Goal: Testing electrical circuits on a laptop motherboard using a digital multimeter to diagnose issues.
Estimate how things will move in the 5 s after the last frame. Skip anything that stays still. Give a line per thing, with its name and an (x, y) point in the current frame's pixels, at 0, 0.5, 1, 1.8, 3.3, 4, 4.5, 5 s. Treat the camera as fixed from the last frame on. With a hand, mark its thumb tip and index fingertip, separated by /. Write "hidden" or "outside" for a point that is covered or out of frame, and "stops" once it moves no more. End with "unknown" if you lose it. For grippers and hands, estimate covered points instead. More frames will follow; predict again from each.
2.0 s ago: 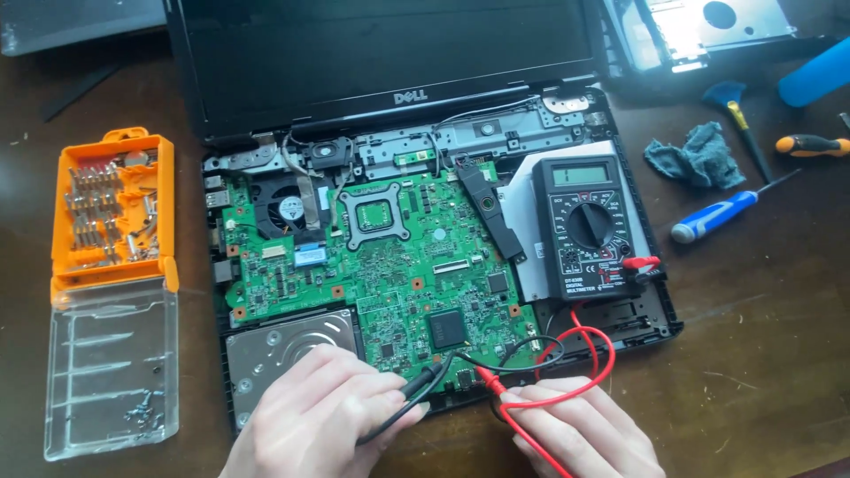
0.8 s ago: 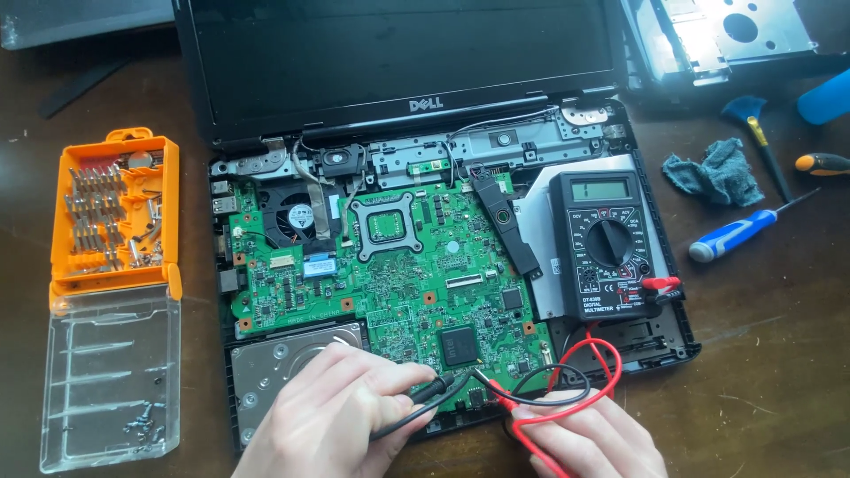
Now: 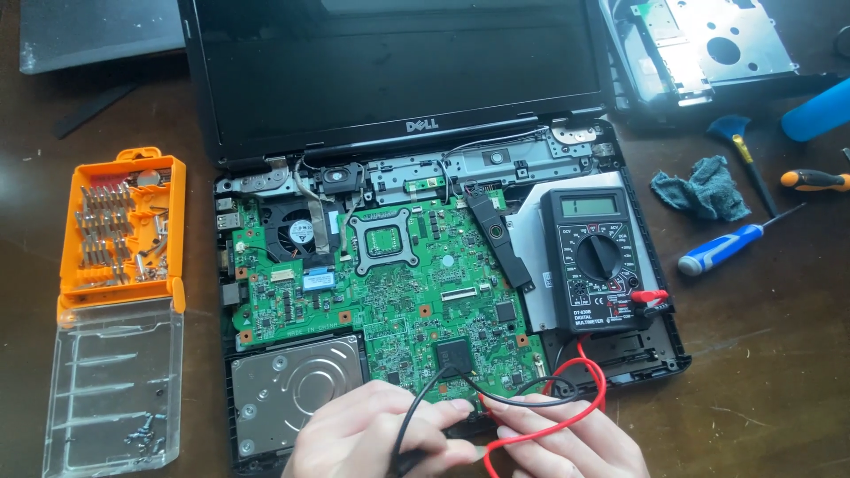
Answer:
black multimeter probe: (428, 446) (445, 426) (387, 429) (381, 390) (378, 398) stops
red multimeter probe: (502, 422) (500, 421) (502, 419) (499, 421) (483, 439) stops
left hand: (472, 436)/(456, 410) (469, 449)/(476, 426) (429, 427)/(434, 396) (405, 400)/(412, 371) (400, 406)/(407, 387) stops
right hand: (502, 460)/(497, 422) (505, 449)/(498, 416) (511, 440)/(509, 428) (504, 447)/(504, 425) (494, 463)/(487, 433) (483, 449)/(484, 455) (488, 451)/(484, 438) (489, 447)/(483, 437)

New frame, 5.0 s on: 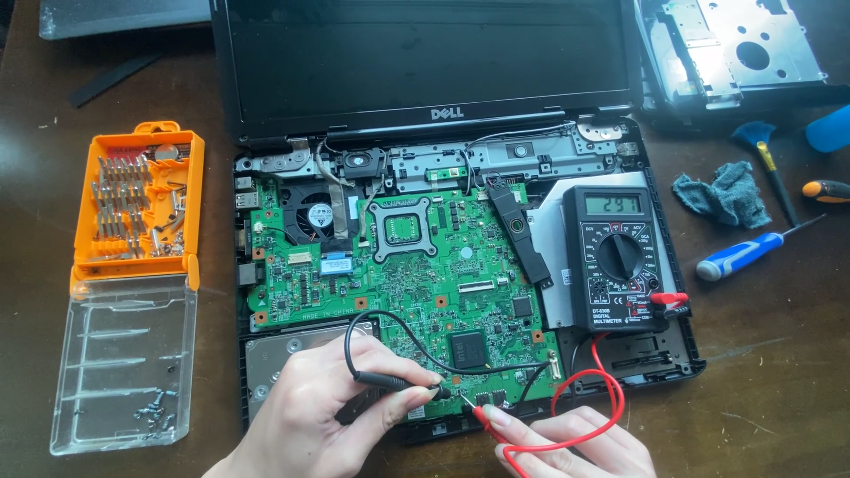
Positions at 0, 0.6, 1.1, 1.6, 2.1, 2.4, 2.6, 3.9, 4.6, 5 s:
black multimeter probe: (402, 385) (401, 384) (402, 384) (402, 385) (402, 385) (402, 385) (400, 386) (400, 384) (400, 394) (403, 412)
left hand: (421, 396)/(429, 378) (420, 397)/(430, 379) (422, 396)/(429, 377) (421, 396)/(430, 378) (421, 397)/(429, 379) (421, 396)/(429, 377) (418, 396)/(429, 378) (418, 394)/(426, 376) (422, 402)/(432, 385) (425, 409)/(435, 413)

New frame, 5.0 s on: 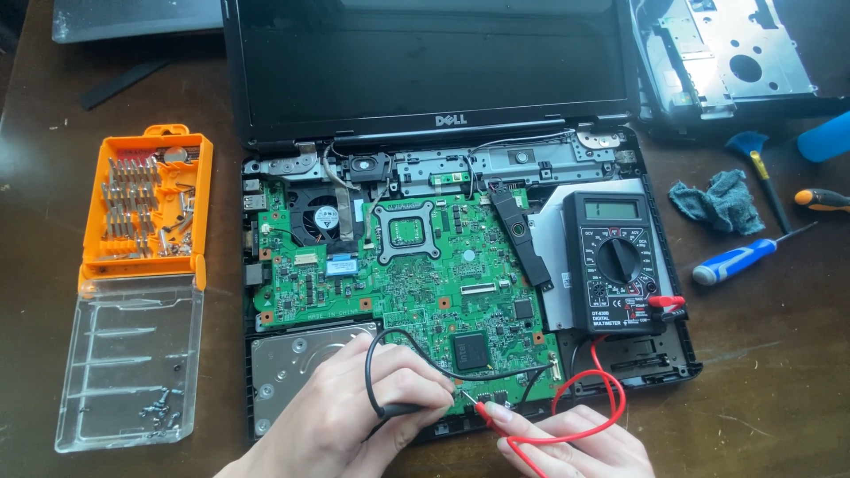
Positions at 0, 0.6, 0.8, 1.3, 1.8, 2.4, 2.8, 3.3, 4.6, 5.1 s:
black multimeter probe: (409, 408) (419, 414) (417, 410) (405, 388) (406, 391) (405, 391) (408, 393) (409, 393) (345, 467) outside
red multimeter probe: (501, 429) (503, 428) (503, 428) (495, 438) (491, 435) (491, 436) (491, 435) (491, 435) hidden outside
left hand: (431, 405)/(441, 409) (440, 407)/(449, 411) (440, 404)/(450, 408) (424, 395)/(432, 395) (425, 397)/(431, 398) (426, 397)/(429, 398) (429, 398)/(430, 399) (430, 396)/(430, 400) outside/(382, 443) outside/(448, 456)
right hand: (505, 441)/(500, 432) (515, 446)/(501, 428) (516, 446)/(504, 428) (502, 446)/(497, 432) (500, 447)/(493, 430) (501, 447)/(497, 435) (503, 446)/(496, 433) (503, 447)/(498, 432) outside outside

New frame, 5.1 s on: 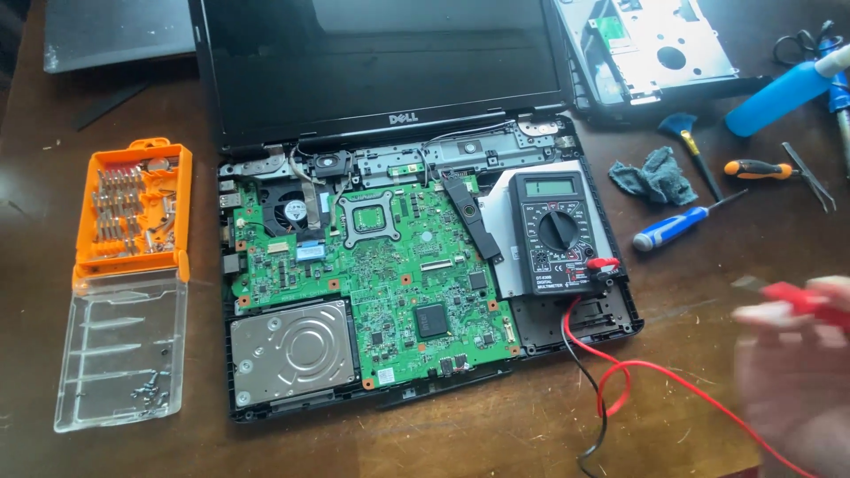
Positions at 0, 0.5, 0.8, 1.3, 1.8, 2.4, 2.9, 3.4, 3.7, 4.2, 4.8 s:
black multimeter probe: (391, 425) (476, 428) (474, 388) (464, 397) (464, 391) (460, 394) (450, 388) (454, 386) (458, 384) (466, 394) (452, 393)
red multimeter probe: (802, 301) (538, 347) (555, 353) (540, 331) (544, 332) (555, 331) (558, 335) (557, 336) (554, 338) (556, 344) (548, 353)
left hand: (403, 452)/(404, 408) (474, 459)/(493, 429) (491, 410)/(493, 381) (486, 415)/(474, 388) (485, 407)/(475, 383) (473, 390)/(468, 368) (464, 374)/(466, 353) (468, 381)/(467, 356) (459, 372)/(467, 359) (477, 389)/(475, 363) (471, 378)/(469, 358)
right hand: outside/(842, 276) (557, 342)/(521, 331) (567, 362)/(544, 354) (556, 369)/(544, 350) (564, 362)/(550, 351) (568, 347)/(550, 338) (570, 345)/(546, 336) (575, 346)/(547, 337) (569, 357)/(547, 348) (568, 360)/(548, 350) (565, 376)/(548, 361)

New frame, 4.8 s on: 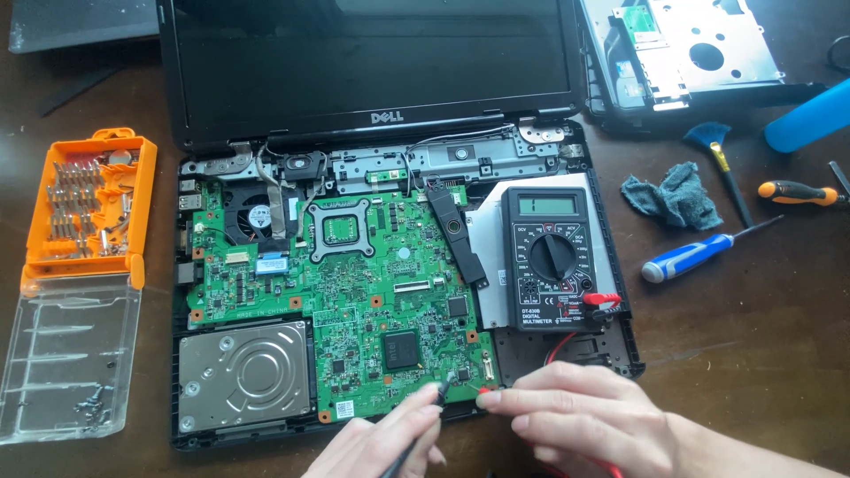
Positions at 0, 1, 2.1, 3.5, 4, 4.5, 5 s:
black multimeter probe: (414, 439) (388, 383) (392, 362) stops
red multimeter probe: (523, 412) (497, 415) (491, 420) (492, 416) (491, 416) (493, 416) (500, 422)
left hand: (439, 421)/(437, 401) (419, 377)/(429, 362) (417, 360)/(431, 355) (420, 364)/(433, 354) stops
right hand: (540, 443)/(522, 422) (503, 448)/(486, 410) (515, 443)/(478, 422) (507, 432)/(473, 415) (505, 435)/(473, 415) (497, 438)/(478, 416) (501, 448)/(499, 447)

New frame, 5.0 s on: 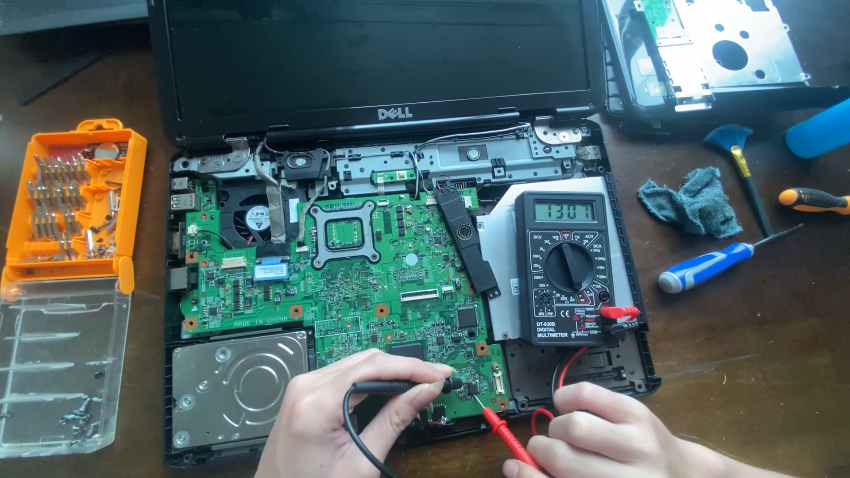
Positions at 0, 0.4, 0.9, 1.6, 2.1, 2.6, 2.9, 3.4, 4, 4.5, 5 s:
black multimeter probe: (400, 386) (400, 385) (400, 386) (392, 390) (398, 390) (392, 389) (388, 391) (398, 408) (427, 420) (434, 430) (440, 428)
red multimeter probe: (510, 439) (510, 439) (511, 439) (521, 433) (519, 432) (503, 433) (503, 434) (522, 429) (564, 415) stops
left hand: (432, 386)/(443, 371) (433, 385)/(443, 372) (432, 386)/(442, 374) (426, 380)/(431, 380) (433, 385)/(436, 380) (421, 383)/(428, 376) (422, 384)/(429, 377) (432, 398)/(439, 384) (463, 419)/(466, 404) (468, 430)/(471, 407) (472, 431)/(476, 407)
right hand: (511, 467)/(510, 467) (511, 466)/(518, 467) (511, 462)/(511, 465) (531, 470)/(523, 456) (522, 466)/(518, 453) (512, 467)/(504, 456) (509, 467)/(503, 455) (526, 467)/(520, 457) (585, 440)/(550, 427) (582, 438)/(550, 426) (580, 456)/(548, 433)

